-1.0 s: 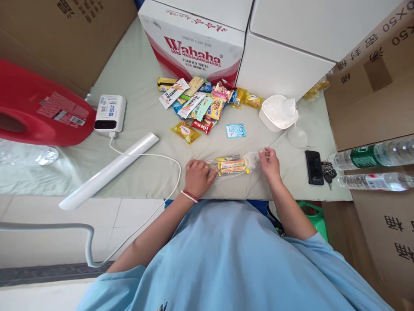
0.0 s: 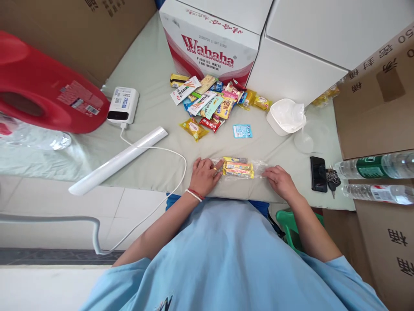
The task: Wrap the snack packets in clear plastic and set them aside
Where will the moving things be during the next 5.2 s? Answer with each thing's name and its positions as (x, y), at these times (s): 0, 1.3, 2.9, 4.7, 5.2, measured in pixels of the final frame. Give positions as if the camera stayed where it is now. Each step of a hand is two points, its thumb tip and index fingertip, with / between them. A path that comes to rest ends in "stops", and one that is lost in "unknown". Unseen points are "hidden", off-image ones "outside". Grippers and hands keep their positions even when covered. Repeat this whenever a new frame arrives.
yellow-orange snack packet stack: (238, 168) (240, 166) (257, 171) hidden (306, 140)
clear plastic sheet: (243, 168) (244, 166) (258, 172) hidden (305, 140)
clear plastic sheet: (294, 115) (294, 115) (294, 115) (302, 110) (234, 172)
left hand: (220, 173)/(223, 161) (237, 172)/(240, 165) (260, 194)/(267, 189) (211, 181)/(215, 179) (230, 172)/(227, 175)
right hand: (268, 176)/(260, 176) (259, 166)/(257, 164) (262, 174)/(259, 171) (296, 114)/(301, 121) (240, 168)/(242, 170)

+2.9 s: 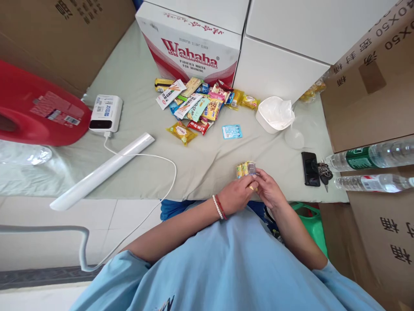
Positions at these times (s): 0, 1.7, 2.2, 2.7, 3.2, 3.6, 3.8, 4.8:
yellow-orange snack packet stack: (246, 171) hidden (295, 136) stops
clear plastic sheet: (248, 172) hidden (294, 136) stops
clear plastic sheet: (282, 112) (287, 107) (226, 174) (221, 174) (222, 178) (223, 180) (219, 179) (242, 181)
left hand: (252, 194)/(259, 188) (202, 185)/(207, 182) (220, 174)/(218, 177) (224, 185)/(219, 185) (224, 189)/(215, 188) (203, 174)/(202, 179) (207, 173)/(207, 177) (211, 178)/(211, 178)
right hand: (253, 174)/(250, 171) (283, 111)/(288, 117) (230, 169)/(233, 171) (224, 175)/(228, 178) (223, 179)/(228, 183) (244, 173)/(248, 177) (230, 183)/(232, 180) (245, 167)/(249, 168)

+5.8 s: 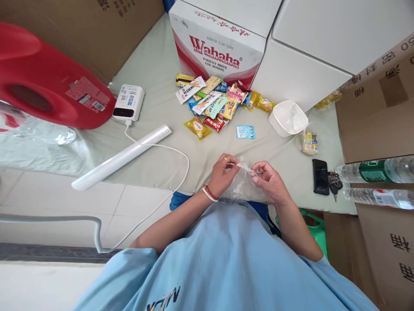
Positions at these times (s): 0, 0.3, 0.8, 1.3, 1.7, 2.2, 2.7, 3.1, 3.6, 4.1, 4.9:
clear plastic sheet: (242, 182) (248, 176) (242, 179) (240, 166) (237, 177) (230, 161) (228, 164) (231, 162) (232, 166) (229, 169) (220, 173)
left hand: (241, 166)/(239, 166) (236, 165)/(232, 168) (234, 163)/(226, 165) (220, 162)/(218, 162) (216, 167)/(214, 163) (199, 165)/(195, 175) (225, 166)/(215, 177) (218, 167)/(215, 178) (207, 164)/(202, 167) (215, 175)/(212, 177) (203, 178)/(203, 180)
right hand: (251, 177)/(253, 171) (262, 169)/(260, 167) (258, 165)/(260, 167) (263, 158)/(265, 161) (267, 162)/(266, 163) (248, 168)/(251, 165) (241, 177)/(237, 177) (245, 174)/(245, 175) (265, 170)/(265, 172) (245, 181)/(245, 185) (243, 160)/(244, 158)

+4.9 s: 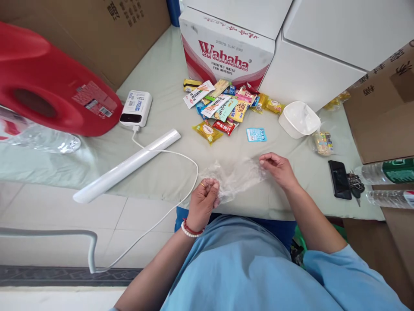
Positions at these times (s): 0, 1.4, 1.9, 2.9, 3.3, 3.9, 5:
clear plastic sheet: (235, 178) (243, 161) (249, 174) (254, 175) (251, 178) (257, 178) (254, 177)
yellow snack packet with black stripe: (238, 111) (238, 111) (238, 111) (238, 111) (238, 113) (255, 183) (253, 181)
left hand: (219, 183)/(217, 186) (229, 191)/(234, 176) (225, 189)/(225, 175) (228, 176)/(224, 159) stops
right hand: (259, 162)/(259, 160) (237, 156)/(232, 159) (280, 202)/(273, 198) (276, 160)/(273, 154) (239, 114)/(233, 111) (248, 172)/(242, 172) (244, 124)/(241, 121)

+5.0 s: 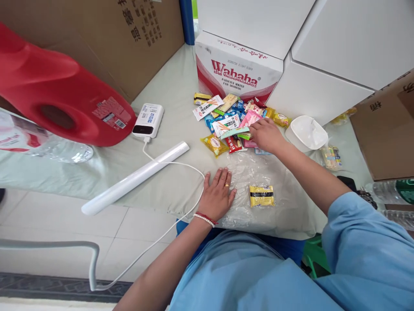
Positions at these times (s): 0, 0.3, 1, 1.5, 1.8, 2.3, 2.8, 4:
clear plastic sheet: (262, 192) (265, 191) (262, 190) (258, 184) (260, 183) (260, 185) (256, 185) (260, 181)
yellow snack packet with black stripe: (261, 196) (261, 196) (261, 196) (261, 196) (258, 200) (260, 200) (270, 192) (261, 188)
yellow snack packet with black stripe: (228, 103) (228, 103) (242, 123) (263, 191) (259, 191) (260, 193) (270, 187) (262, 182)
left hand: (236, 189)/(233, 173) (236, 189)/(233, 172) (235, 189)/(233, 173) (235, 189)/(232, 173) (235, 189)/(233, 173) (235, 190)/(233, 173) (240, 196)/(232, 173) (230, 208)/(232, 208)
right hand: (253, 137)/(249, 134) (241, 120)/(242, 120) (249, 121)/(255, 128) (269, 185)/(268, 184) (260, 203)/(254, 184) (266, 204)/(257, 188) (274, 197)/(265, 183) (290, 210)/(283, 211)

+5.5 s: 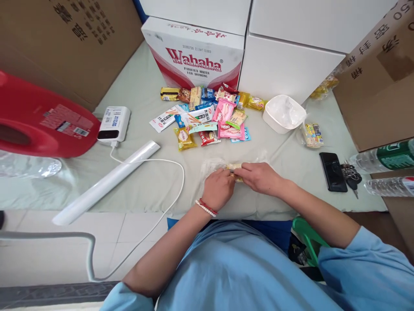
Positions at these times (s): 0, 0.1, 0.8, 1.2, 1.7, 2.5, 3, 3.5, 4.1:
clear plastic sheet: (235, 168) (237, 169) (239, 173) (238, 168) (242, 165) (246, 170) (250, 171) (247, 172) (234, 166)
left hand: (233, 178)/(234, 182) (230, 180)/(233, 183) (210, 173)/(216, 179) (212, 170)/(208, 162) (228, 164)/(227, 168) (239, 175)/(238, 166) (241, 175)/(239, 165) (241, 177)/(244, 168) (236, 176)/(239, 166)
right hand: (241, 176)/(236, 175) (242, 179)/(231, 175) (238, 181)/(230, 178) (236, 176)/(226, 174) (235, 174)/(227, 176) (251, 176)/(252, 161) (262, 177)/(253, 175) (253, 178)/(256, 174) (236, 160)/(236, 164)

